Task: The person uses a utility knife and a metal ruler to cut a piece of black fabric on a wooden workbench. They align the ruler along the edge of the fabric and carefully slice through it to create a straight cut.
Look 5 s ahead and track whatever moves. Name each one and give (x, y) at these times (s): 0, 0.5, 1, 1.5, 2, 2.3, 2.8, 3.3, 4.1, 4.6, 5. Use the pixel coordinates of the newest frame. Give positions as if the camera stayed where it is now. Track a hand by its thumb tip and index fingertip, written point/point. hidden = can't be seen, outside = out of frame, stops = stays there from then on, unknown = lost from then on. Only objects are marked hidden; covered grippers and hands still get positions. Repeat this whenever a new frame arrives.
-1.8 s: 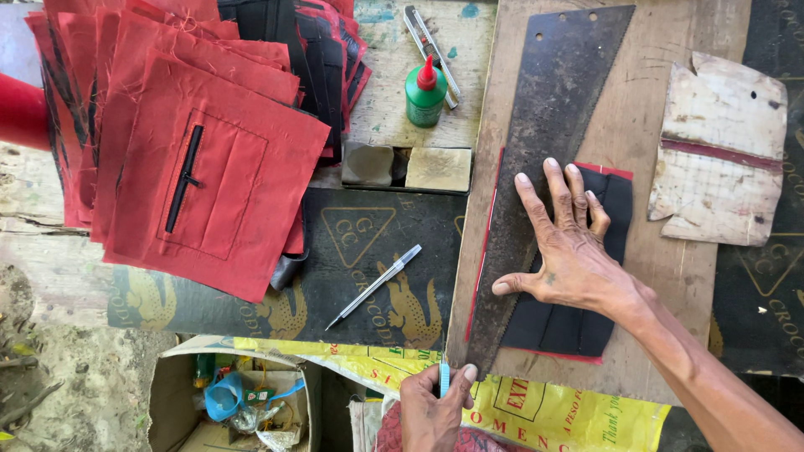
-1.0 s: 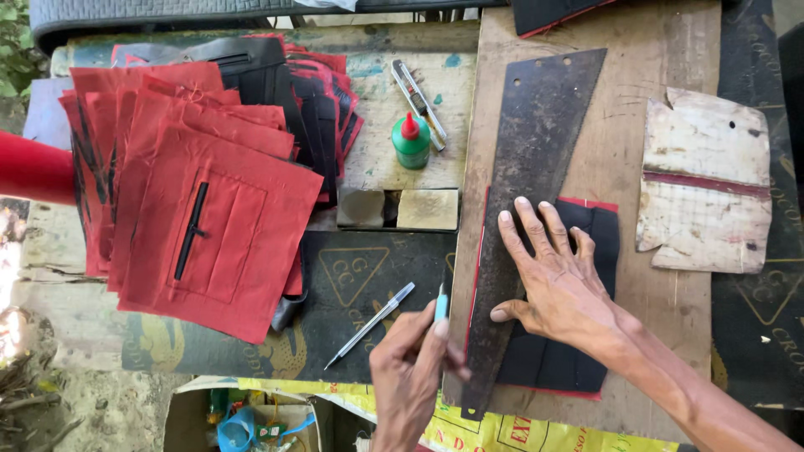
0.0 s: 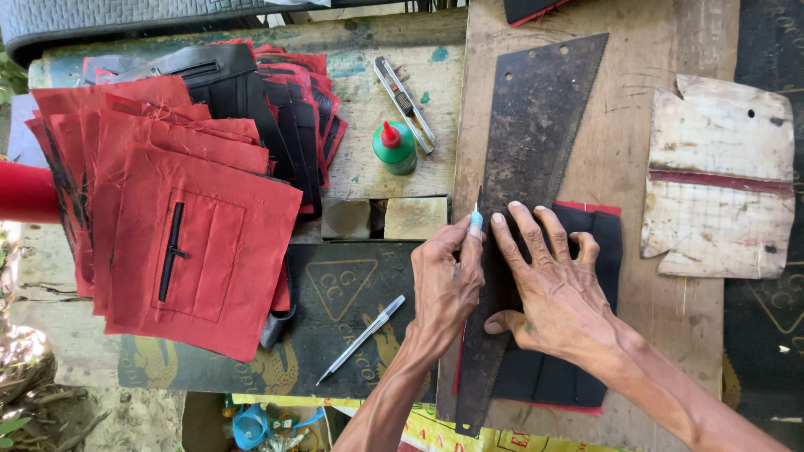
light blue utility knife: (476, 223) (476, 221) (480, 223) (471, 308) (469, 328) (468, 340) (466, 329) (467, 328) (467, 343) (459, 422) (458, 433)
left hand: (477, 226)/(478, 217) (476, 223)/(478, 220) (481, 230)/(482, 233) (469, 317)/(474, 313) (465, 339)/(470, 327) (466, 350)/(468, 334) (465, 338)/(469, 320) (465, 340)/(470, 329) (467, 357)/(473, 345) (457, 442)/(460, 412) (457, 447)/(458, 426)
right hand: (499, 326)/(498, 215) (493, 329)/(496, 216) (495, 323)/(494, 216) (492, 325)/(498, 212) (491, 341)/(497, 215) (487, 339)/(499, 213) stops

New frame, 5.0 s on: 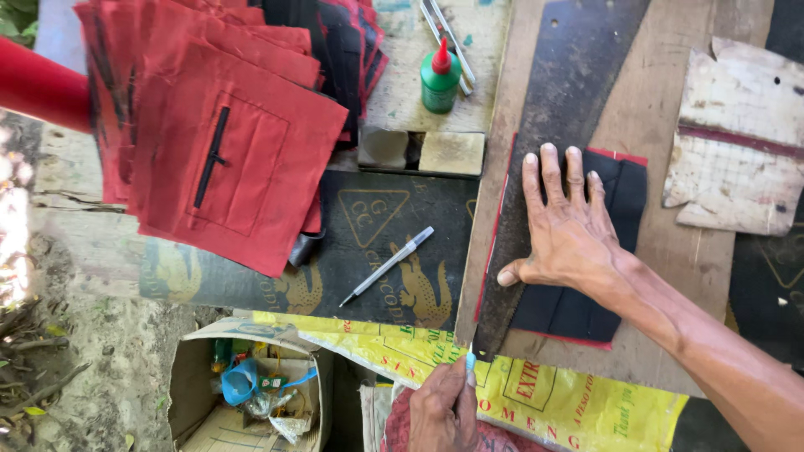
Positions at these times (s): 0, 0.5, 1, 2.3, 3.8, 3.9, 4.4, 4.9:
light blue utility knife: (470, 364) (367, 175) (360, 159) (370, 171) (366, 137) (375, 163) (370, 155) (356, 145)
left hand: (468, 377)/(471, 358) (369, 191)/(365, 178) (361, 172)/(360, 173) (356, 175)/(360, 177) (361, 153)/(364, 155) (363, 170)/(368, 170) (371, 171)/(373, 175) (354, 165)/(357, 161)
right hand: (500, 283)/(531, 155) (504, 272)/(531, 144) (502, 264)/(531, 137) stops

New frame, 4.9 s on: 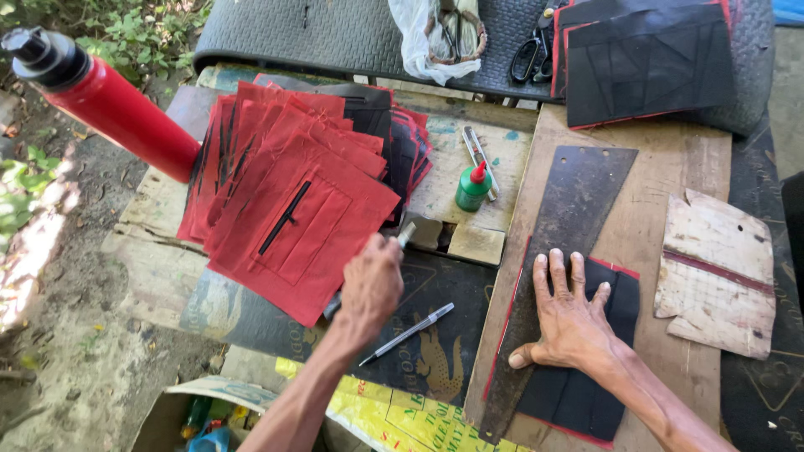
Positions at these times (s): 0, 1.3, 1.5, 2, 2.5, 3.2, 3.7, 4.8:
light blue utility knife: (401, 242) (412, 251) (415, 252) (401, 241) (421, 267) (405, 271) (413, 275) (413, 275)
left hand: (397, 258)/(399, 255) (403, 259)/(403, 260) (408, 263)/(406, 264) (397, 253)/(396, 254) (416, 267)/(421, 280) (408, 261)/(419, 275) (407, 253)/(417, 267) (414, 260)/(424, 271)

